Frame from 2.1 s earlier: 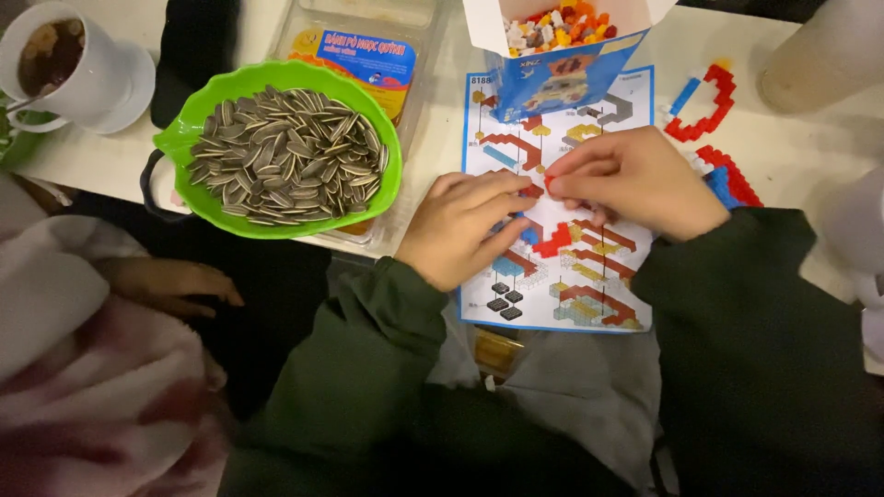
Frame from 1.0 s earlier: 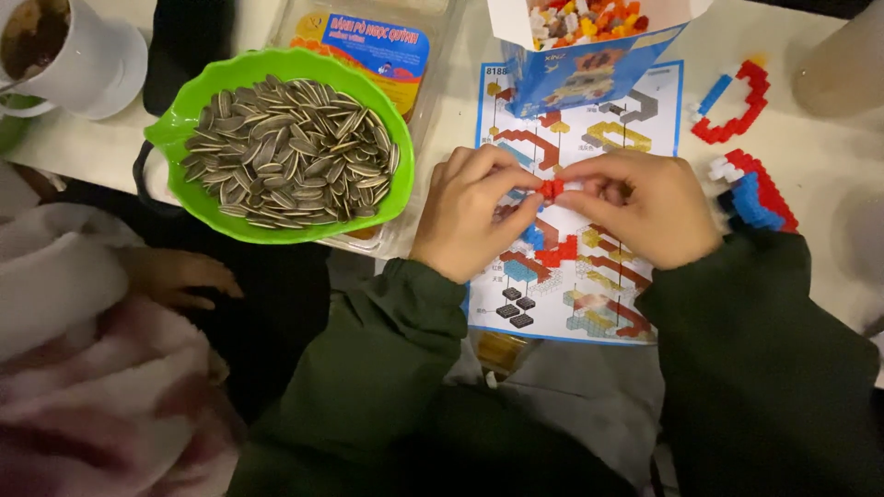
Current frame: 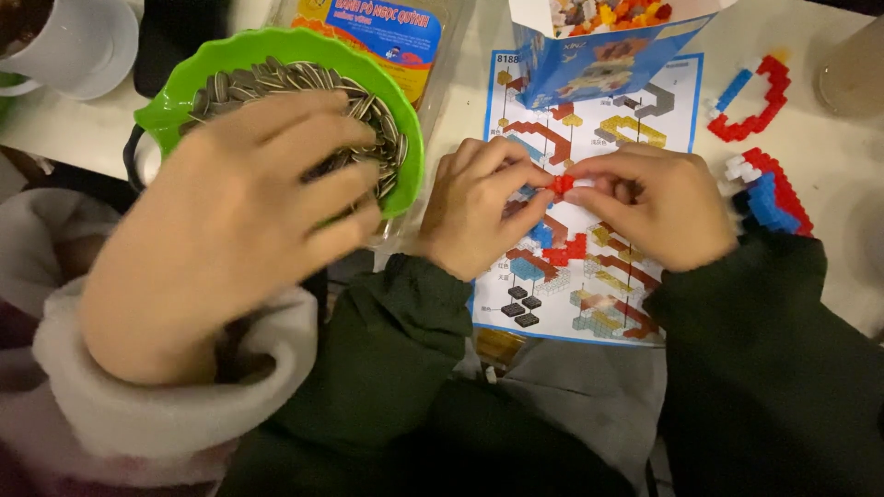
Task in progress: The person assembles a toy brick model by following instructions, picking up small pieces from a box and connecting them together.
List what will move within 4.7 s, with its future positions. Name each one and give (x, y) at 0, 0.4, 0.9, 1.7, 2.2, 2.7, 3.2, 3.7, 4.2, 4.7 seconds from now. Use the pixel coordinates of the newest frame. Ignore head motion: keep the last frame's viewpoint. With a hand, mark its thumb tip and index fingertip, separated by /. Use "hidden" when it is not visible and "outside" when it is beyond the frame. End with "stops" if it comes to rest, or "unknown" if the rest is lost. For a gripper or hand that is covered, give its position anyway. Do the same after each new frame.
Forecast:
red and blue brick assembly: (555, 244) (557, 244) (555, 245) (585, 227) (608, 222) (608, 222) (608, 222) (608, 222) (588, 218) (592, 218)
small red brick: (562, 184) (564, 182) (562, 182) (557, 206) hidden hidden hidden hidden (557, 207) (559, 206)
left hand: (550, 194)/(544, 188) (549, 194)/(543, 187) (550, 196)/(545, 186) (541, 198)/(525, 209) (484, 233)/(495, 189) (480, 233)/(490, 186) (484, 231)/(496, 196) (481, 230)/(479, 218) (484, 228)/(483, 210) (484, 214)/(485, 168)
right hand: (573, 201)/(572, 171) (574, 200)/(572, 171) (572, 194)/(569, 169) (592, 195)/(594, 146) (531, 288)/(549, 196) (574, 242)/(551, 199) (564, 251)/(548, 204) (587, 226)/(560, 206) (580, 229)/(584, 199) (581, 232)/(584, 181)

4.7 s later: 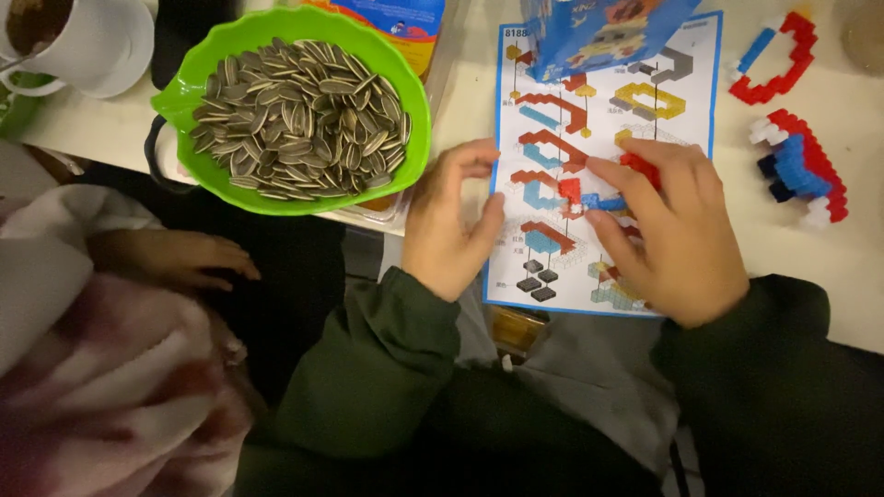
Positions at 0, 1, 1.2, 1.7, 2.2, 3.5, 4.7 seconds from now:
red and blue brick assembly: (604, 197) (610, 190) (616, 192) (584, 167) (590, 167) (593, 159) (593, 159)
blue cardboard box of bricks: (608, 26) (608, 26) (608, 26) (608, 26) (608, 26) outside outside
small red brick: (569, 186) (575, 175) (583, 182) (553, 157) stops
left hand: (492, 199)/(492, 151) (493, 192)/(500, 149) (497, 205)/(506, 153) (498, 224)/(521, 169) (503, 225)/(520, 169) (518, 157)/(547, 62) (505, 157)/(547, 80)
right hand: (593, 213)/(595, 160) (597, 203)/(605, 155) (608, 212)/(610, 157) (574, 182)/(567, 146) (580, 183)/(577, 149) (678, 136)/(647, 80) (604, 17)/(609, 15)

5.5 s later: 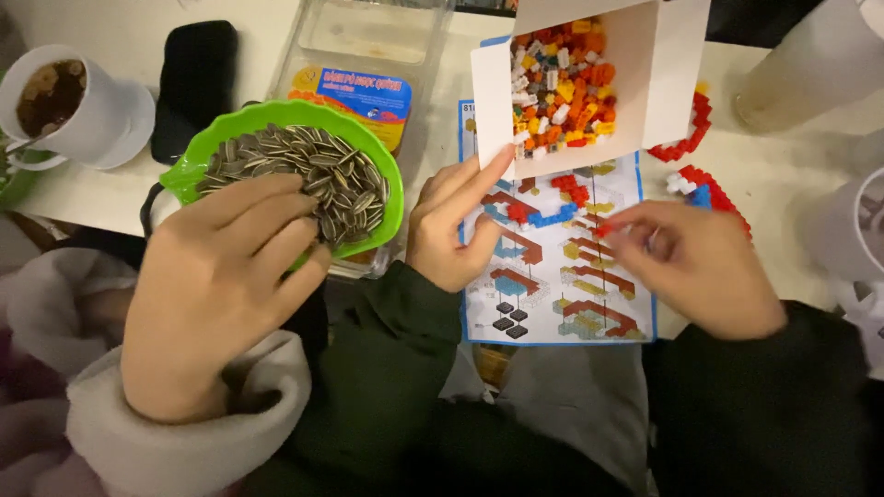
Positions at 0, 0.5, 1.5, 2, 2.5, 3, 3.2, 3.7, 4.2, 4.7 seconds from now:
small red brick: (602, 231) (593, 239) (593, 239) (593, 239) (593, 239) (609, 248) (601, 257) (575, 261) (574, 253) (543, 195)
left hand: (479, 213)/(506, 152) (471, 216)/(499, 156) (475, 218)/(504, 154) (482, 209)/(499, 129) (484, 209)/(476, 131) (495, 273)/(496, 255) (496, 271)/(499, 262) (491, 274)/(507, 255) (498, 284)/(500, 232) (502, 256)/(503, 208)
right hand: (614, 239)/(611, 235) (584, 127)/(610, 164) (562, 122)/(597, 130) (562, 130)/(596, 119) (627, 232)/(627, 219) (618, 251)/(613, 235) (616, 261)/(598, 238) (588, 273)/(575, 250) (579, 267)/(576, 247) (552, 202)/(552, 183)

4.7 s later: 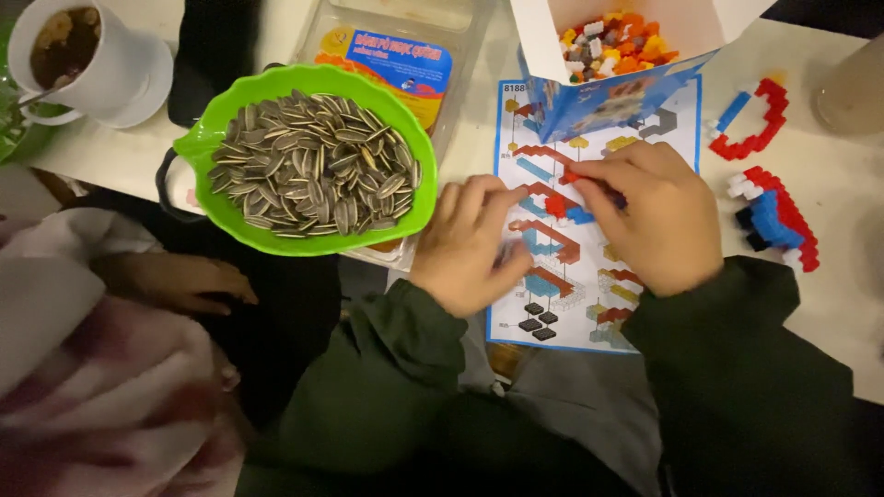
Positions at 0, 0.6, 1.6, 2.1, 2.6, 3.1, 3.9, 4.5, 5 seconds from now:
red and blue brick assembly: (580, 211) (573, 208) (566, 208) (553, 215) (583, 213) (579, 229) stops
small red brick: (568, 177) (559, 182) (551, 192) (562, 188) (575, 183) (561, 181) (564, 184) (555, 209) (557, 201)
left hand: (518, 240)/(523, 188) (554, 230)/(539, 196) (538, 211)/(537, 195) (536, 217)/(530, 206) (535, 212)/(535, 193) (516, 238)/(534, 231) (531, 246)/(538, 216) (538, 240)/(542, 229) (541, 235)/(541, 225)
right hand: (577, 185)/(579, 164) (570, 187)/(565, 172) (574, 186)/(562, 180) (578, 196)/(571, 203) (618, 176)/(600, 141) (576, 188)/(575, 180) (575, 190)/(575, 180) (562, 207)/(559, 194) (567, 200)/(557, 193)

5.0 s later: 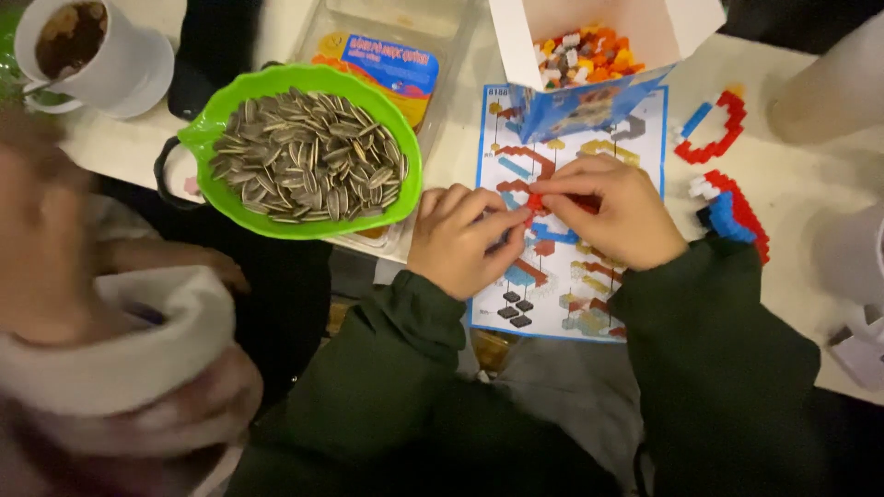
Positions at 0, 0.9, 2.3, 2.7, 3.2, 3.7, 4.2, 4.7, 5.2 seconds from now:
red and blue brick assembly: (554, 226) (558, 230) (561, 234) (561, 238) (560, 237) (558, 239) (572, 238) (571, 244) (573, 245)
small red brick: (535, 206) (534, 210) (537, 211) (537, 213) (538, 216) (536, 218) (543, 222) stops
small red brick: (535, 197) (541, 195) (543, 200) (544, 201) (547, 209) (543, 210) (552, 213) stops
left hand: (519, 229)/(519, 220) (522, 224)/(522, 209) (525, 221)/(528, 209) (525, 221)/(528, 210) (527, 221)/(530, 211) (525, 225)/(531, 211) (517, 247)/(512, 228) (513, 254)/(506, 200) (512, 253)/(506, 202)
right hand: (544, 197)/(535, 190) (547, 205)/(544, 189) (550, 202)/(544, 192) (553, 203)/(549, 199) (565, 217)/(547, 205) (572, 225)/(555, 213) (559, 264)/(566, 193) (557, 269)/(563, 209) (555, 268)/(563, 211)

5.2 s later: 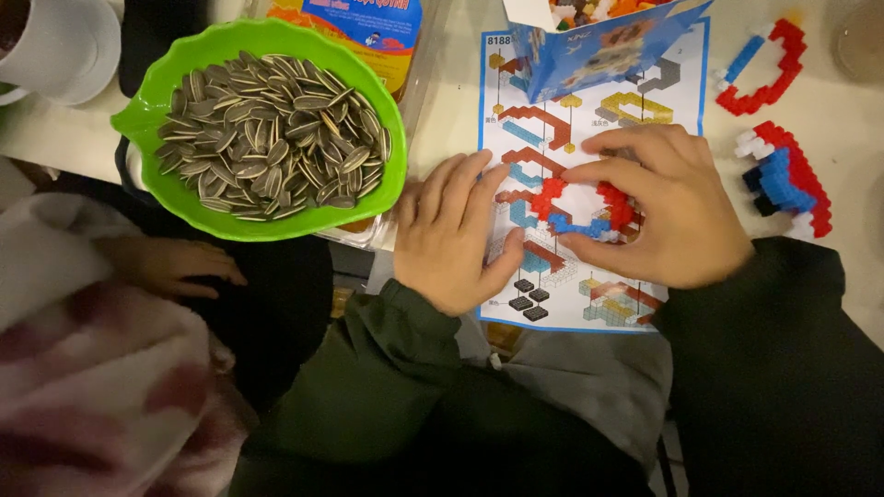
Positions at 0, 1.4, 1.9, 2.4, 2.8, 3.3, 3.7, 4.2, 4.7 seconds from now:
red and blue brick assembly: (581, 217) (582, 224) (583, 219) (582, 222) (577, 219) (577, 224) (577, 224) (578, 226) (564, 211)
small red brick: (552, 186) (555, 189) (557, 189) (553, 193) (552, 190) (552, 189) (550, 192) (553, 193) (536, 181)
left hand: (513, 229)/(504, 170) (524, 230)/(526, 208) (525, 233)/(530, 209) (522, 239)/(517, 165) (521, 235)/(518, 164) (520, 232)/(531, 166) (518, 235)/(530, 168) (517, 239)/(539, 173) (516, 193)/(492, 133)
right hand: (562, 243)/(569, 177) (558, 241)/(566, 181) (560, 240)/(566, 179) (561, 244)/(563, 185) (584, 240)/(599, 157) (570, 245)/(585, 226) (572, 251)/(586, 227) (576, 248)/(589, 229) (562, 240)/(568, 205)

